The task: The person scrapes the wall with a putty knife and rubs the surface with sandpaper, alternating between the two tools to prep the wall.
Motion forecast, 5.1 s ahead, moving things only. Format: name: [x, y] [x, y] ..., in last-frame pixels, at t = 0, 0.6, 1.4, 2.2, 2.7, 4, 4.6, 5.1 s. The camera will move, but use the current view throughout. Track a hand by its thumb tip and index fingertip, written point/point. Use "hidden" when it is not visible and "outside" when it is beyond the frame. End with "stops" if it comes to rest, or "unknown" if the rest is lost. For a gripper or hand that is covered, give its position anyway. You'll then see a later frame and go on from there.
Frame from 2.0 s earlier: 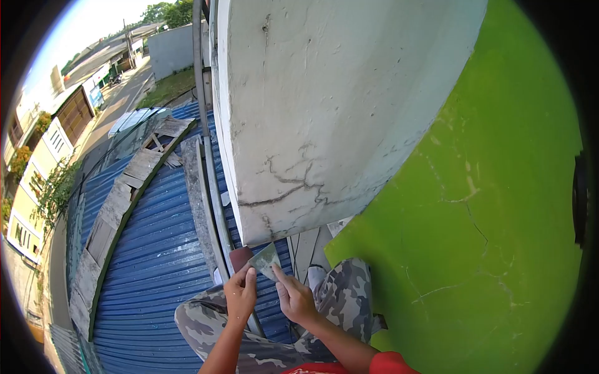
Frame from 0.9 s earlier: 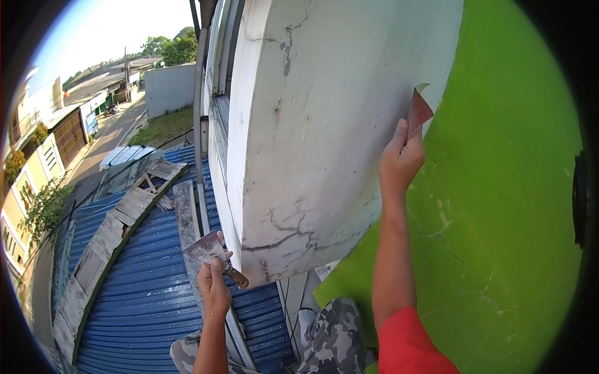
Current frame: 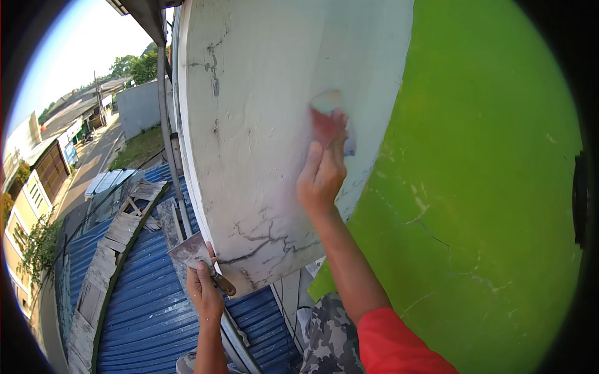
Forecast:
metal putty knife with wooden handle: [202, 263] [201, 266] [206, 267] [206, 265] [207, 267] [209, 220] [181, 99] [152, 241]
red-brown sandpaper sheet: [329, 123] [379, 40] outside outside outside outside [232, 53] [205, 194]
left hand: [198, 264]/[208, 255] [196, 264]/[204, 253] [201, 266]/[210, 264] [205, 268]/[217, 270] [205, 269]/[219, 268] [201, 242]/[210, 250] [176, 95]/[191, 133] [145, 238]/[165, 248]
right hand: [315, 143]/[333, 116] [370, 53]/[373, 38] outside outside outside outside unknown

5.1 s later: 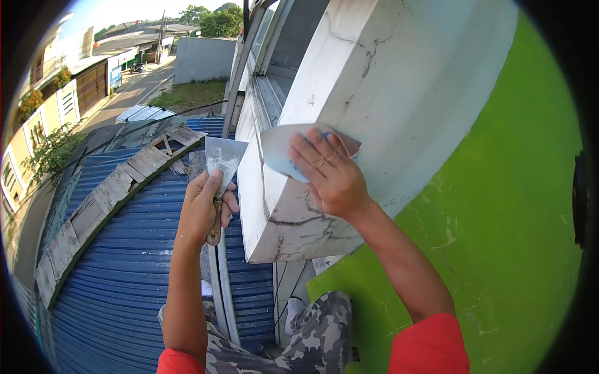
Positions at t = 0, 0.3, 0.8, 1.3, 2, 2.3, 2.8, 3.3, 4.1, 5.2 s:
metal putty knife with wooden handle: [221, 173] [227, 220] [230, 263] [226, 270] [225, 273] [223, 268] [219, 266] [221, 269] [223, 249] [256, 209]
red-brown sandpaper sheet: [304, 150] [402, 55] [343, 46] [286, 155] [285, 133] [295, 172] [348, 127] [407, 128] [342, 144] [428, 46]
left hand: [216, 167]/[230, 185] [222, 219]/[232, 233] [219, 256]/[238, 270] [218, 264]/[234, 278] [222, 277]/[229, 279] [219, 272]/[228, 277] [217, 272]/[226, 275] [217, 274]/[227, 277] [217, 251]/[230, 251] [250, 214]/[257, 216]
right hand: [308, 174]/[292, 149] [386, 78]/[386, 62] [332, 71]/[330, 55] [281, 181]/[285, 168] [294, 155]/[285, 130] [298, 194]/[290, 172] [335, 147]/[346, 118] [388, 141]/[399, 126] [341, 162]/[338, 137] [414, 64]/[411, 53]

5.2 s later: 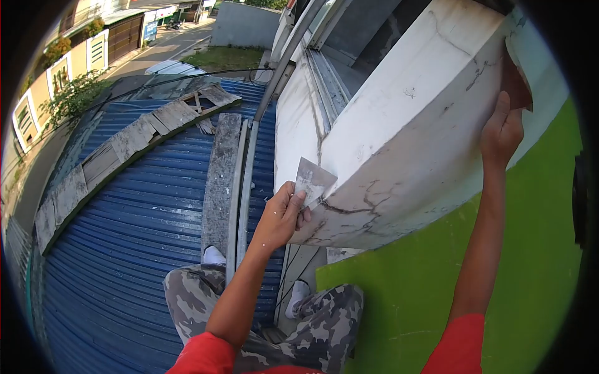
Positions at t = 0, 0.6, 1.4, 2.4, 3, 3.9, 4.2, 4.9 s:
metal putty knife with wooden handle: [310, 188] [361, 146] [339, 173] [310, 183] [314, 167] [311, 132] [309, 173] [279, 216]
red-brown sandpaper sheet: [516, 82] [491, 79] [394, 171] [427, 166] [426, 162] [421, 164] [416, 166] [320, 227]
left hand: [303, 192]/[308, 196] [351, 162]/[360, 135] [334, 182]/[341, 159] [304, 190]/[308, 176] [307, 176]/[312, 165] [305, 141]/[309, 138] [302, 182]/[306, 171] [276, 221]/[279, 212]
right hand: [501, 93]/[498, 81] [472, 94]/[476, 72] [397, 177]/[394, 154] [415, 173]/[428, 148] [413, 172]/[425, 147] [407, 175]/[424, 149] [405, 173]/[428, 148] [318, 234]/[307, 220]

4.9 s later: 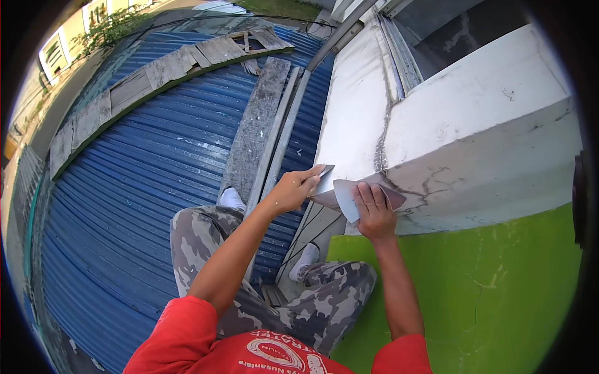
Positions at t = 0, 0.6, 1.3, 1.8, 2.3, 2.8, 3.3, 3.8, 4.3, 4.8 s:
metal putty knife with wooden handle: [322, 173] [324, 173] [304, 195] [308, 201] [306, 206] [300, 202] [303, 203] stops
red-brown sandpaper sheet: [363, 197] [381, 205] [428, 228] [419, 238] [398, 238] [387, 240] [387, 219] [431, 233] [418, 228] [392, 214]
left hand: [317, 178]/[321, 169] [321, 179]/[324, 171] [318, 180]/[318, 175] [324, 181]/[322, 182] [329, 178]/[325, 179] [318, 182]/[315, 184] [324, 180]/[322, 184] stops
right hand: [359, 205]/[352, 186] [379, 213]/[382, 193] [420, 217]/[417, 212] [415, 231]/[422, 229] [395, 231]/[397, 225] [384, 235]/[376, 227] [378, 219]/[387, 212] [421, 225]/[417, 217] [417, 221]/[418, 216] [382, 213]/[395, 206]

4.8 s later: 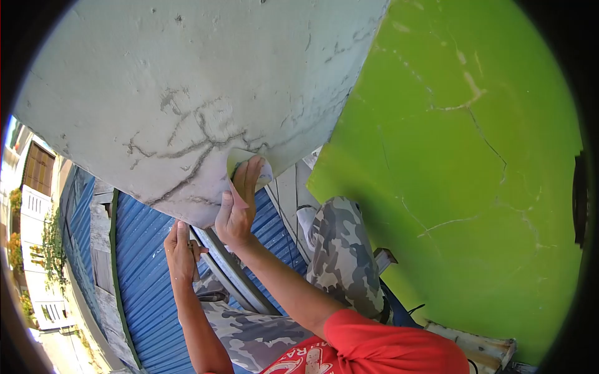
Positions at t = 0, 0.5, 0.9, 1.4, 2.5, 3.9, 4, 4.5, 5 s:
metal putty knife with wooden handle: [195, 249] [189, 246] [187, 243] [182, 219] [184, 224] [208, 256] [208, 258] [213, 254] [215, 250]
red-brown sandpaper sheet: [245, 174] [306, 120] [257, 117] [291, 65] [173, 141] [262, 186] [312, 148] [296, 164] [318, 154]
left hand: [181, 220]/[195, 217] [179, 220]/[190, 215] [179, 220]/[186, 210] [179, 221]/[185, 211] [180, 233]/[184, 219] [197, 252]/[211, 248] [196, 255]/[209, 250] [201, 252]/[216, 247] [203, 248]/[217, 244]
right hand: [232, 191]/[241, 164] [296, 122]/[293, 109] [241, 146]/[247, 110] [256, 86]/[272, 51] [190, 172]/[158, 158] [253, 188]/[260, 177] [302, 155]/[292, 150] [298, 158]/[289, 154] [308, 156]/[295, 156]

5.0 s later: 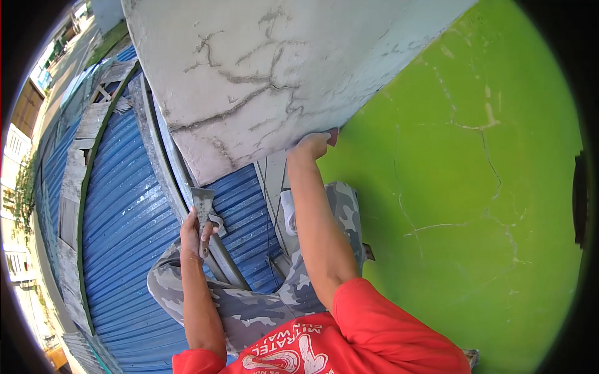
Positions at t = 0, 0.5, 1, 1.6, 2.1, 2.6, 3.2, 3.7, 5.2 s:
metal putty knife with wooden handle: [203, 211] [193, 217] [199, 213] [191, 216] [189, 210] [180, 212] [173, 217] [173, 216] [169, 210]
red-brown sandpaper sheet: [332, 137] [301, 143] [326, 137] [239, 176] [223, 189] [239, 178] [272, 162] [229, 205] [318, 143]
left hand: [191, 207]/[207, 206] [181, 213]/[194, 208] [188, 213]/[203, 213] [179, 213]/[194, 210] [178, 206]/[193, 206] [168, 210]/[182, 206] [163, 216]/[176, 211] [162, 214]/[176, 210] [159, 209]/[174, 204]
right hand: [324, 135]/[307, 134] [293, 140]/[279, 137] [317, 135]/[304, 136] [261, 156]/[255, 146] [248, 173]/[235, 159] [262, 163]/[247, 151] [282, 149]/[265, 140] [246, 190]/[230, 187] [329, 142]/[319, 131]

